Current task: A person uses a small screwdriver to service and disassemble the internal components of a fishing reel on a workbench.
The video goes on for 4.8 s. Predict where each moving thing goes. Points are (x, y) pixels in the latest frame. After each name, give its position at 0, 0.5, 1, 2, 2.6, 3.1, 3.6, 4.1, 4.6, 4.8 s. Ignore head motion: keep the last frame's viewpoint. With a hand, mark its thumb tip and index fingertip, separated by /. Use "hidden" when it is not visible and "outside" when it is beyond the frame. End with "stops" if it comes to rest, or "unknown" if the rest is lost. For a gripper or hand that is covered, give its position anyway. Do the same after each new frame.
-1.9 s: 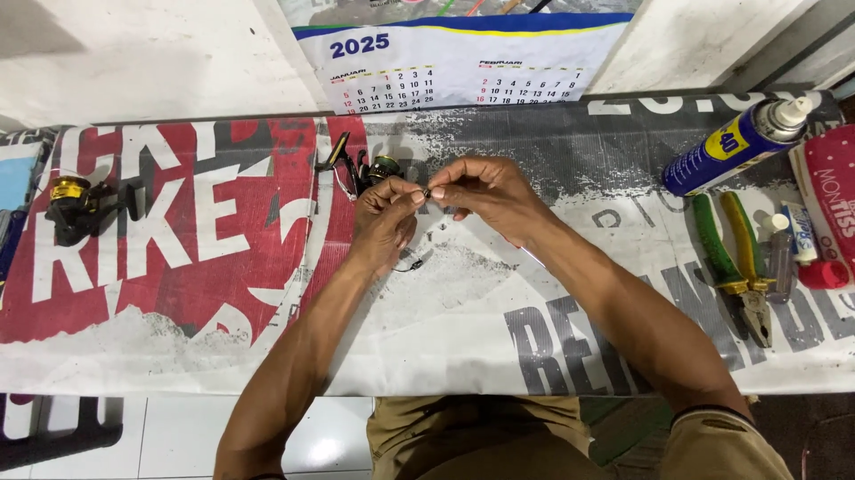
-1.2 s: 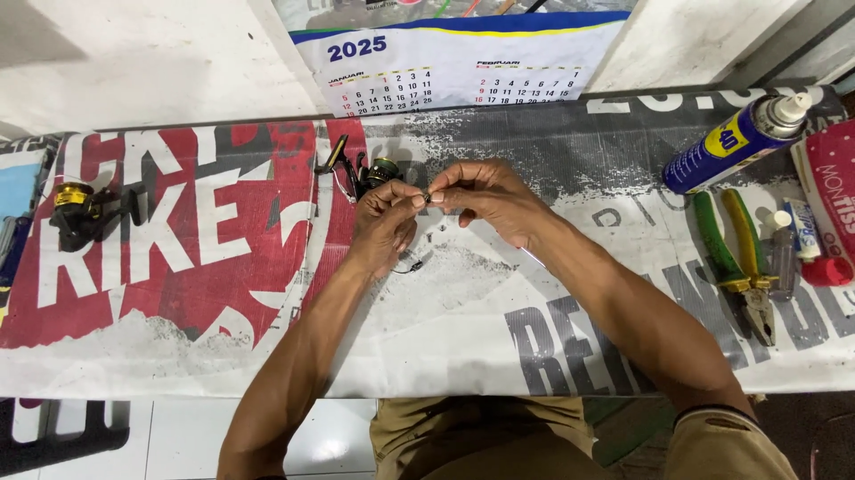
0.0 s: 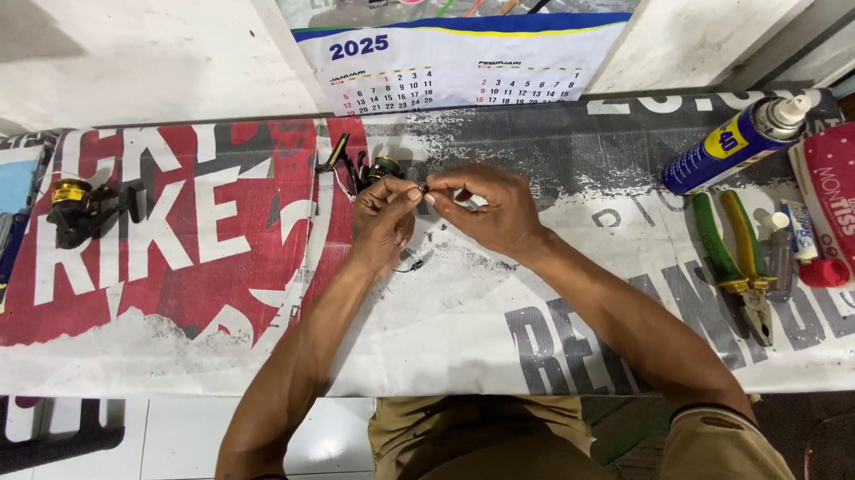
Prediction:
right hand: (430, 194)/(430, 181) (436, 197)/(430, 185) (438, 199)/(431, 188) (443, 200)/(438, 200) (440, 204)/(435, 191) (435, 194)/(430, 182) (435, 196)/(423, 191) (434, 196)/(423, 189) (437, 200)/(432, 208) (439, 202)/(437, 211)

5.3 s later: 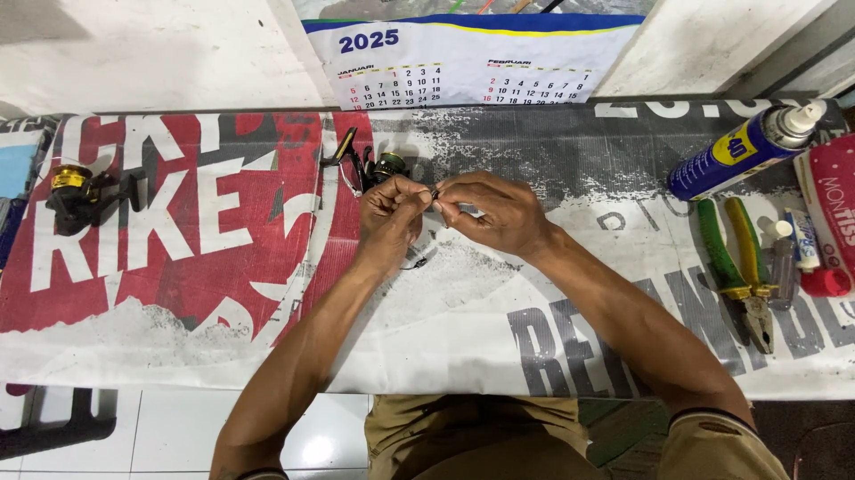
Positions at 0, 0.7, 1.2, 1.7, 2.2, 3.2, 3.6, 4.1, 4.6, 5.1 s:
small dark line roller: (434, 193) (436, 194) (430, 197) (435, 198) (434, 192) (429, 187) (410, 189) (414, 186) (420, 189) (425, 190)
left hand: (429, 195)/(428, 195) (430, 192)/(428, 185) (428, 198)/(423, 196) (430, 200)/(422, 199) (429, 196)/(422, 195) (424, 191)/(420, 191) (402, 187)/(401, 190) (405, 189)/(408, 177) (410, 197)/(416, 185) (419, 194)/(422, 176)
right hand: (445, 198)/(442, 200) (441, 194)/(438, 184) (438, 198)/(430, 189) (443, 197)/(435, 189) (440, 201)/(441, 192) (444, 195)/(441, 190) (446, 192)/(442, 181) (440, 193)/(433, 187) stops

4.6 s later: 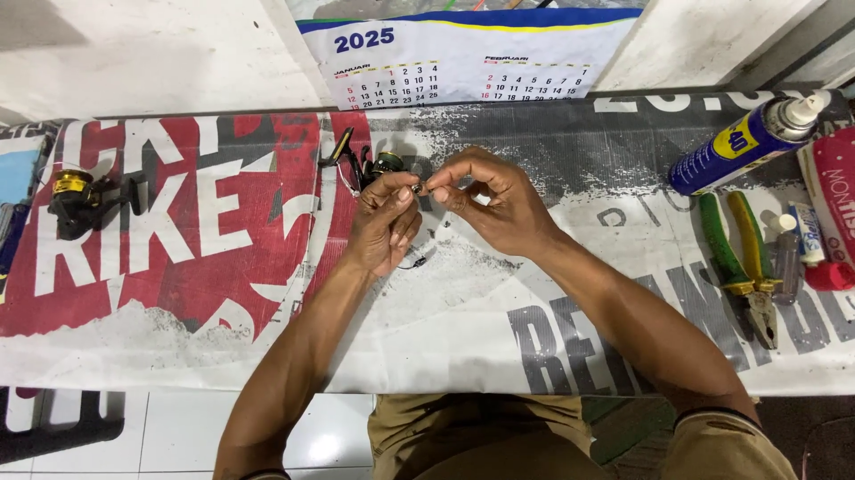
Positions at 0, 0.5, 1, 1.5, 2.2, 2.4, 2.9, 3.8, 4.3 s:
left hand: (408, 196)/(413, 184) (416, 193)/(419, 175) (419, 188)/(414, 177) (419, 191)/(414, 175) (422, 190)/(416, 177) (421, 188)/(415, 175) (424, 189)/(417, 177) (424, 184)/(414, 169) (421, 192)/(418, 177)

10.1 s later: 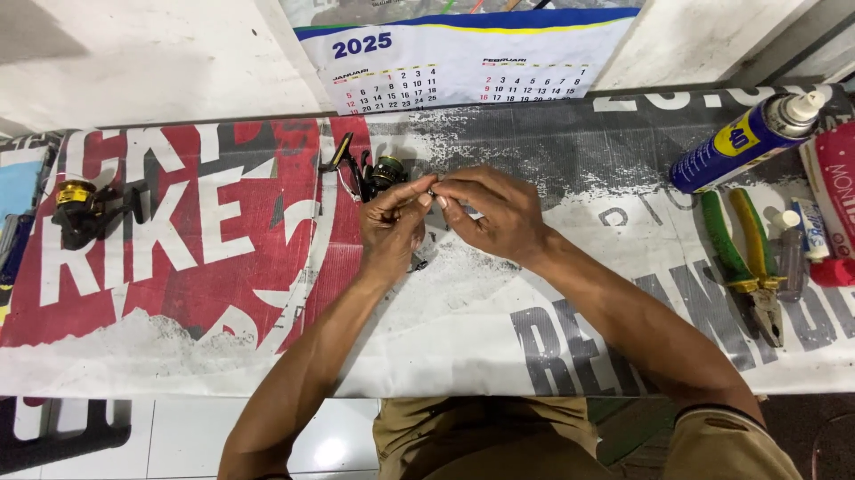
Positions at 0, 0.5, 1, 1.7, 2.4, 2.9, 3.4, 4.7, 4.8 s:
right hand: (446, 195)/(438, 191) (442, 194)/(434, 190) (445, 193)/(438, 189) (448, 189)/(436, 181) (447, 186)/(444, 180) (440, 185)/(440, 176) (436, 189)/(430, 175) (449, 187)/(440, 176) (448, 188)/(439, 178)

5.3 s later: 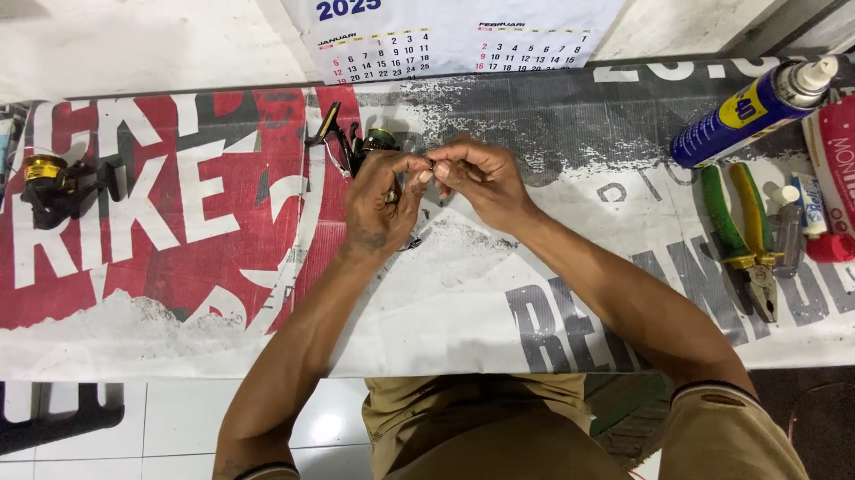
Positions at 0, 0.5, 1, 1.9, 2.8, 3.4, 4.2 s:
small dark line roller: (432, 165) (451, 135) (449, 142) (439, 158) (432, 183) (438, 184) (422, 192)
curved bail wire with black ends: (406, 248) (406, 248) (406, 248) (406, 256) (420, 235) (413, 228) (410, 232)
left hand: (420, 170)/(421, 166) (381, 149)/(383, 138) (383, 165)/(385, 163) (393, 216)/(390, 210) (418, 200)/(422, 201) (418, 195)/(422, 200) (415, 193)/(419, 203)
right hand: (438, 168)/(429, 157) (455, 142)/(452, 132) (452, 150)/(450, 142) (442, 167)/(441, 156) (439, 193)/(440, 181) (446, 181)/(435, 168) (426, 195)/(423, 188)

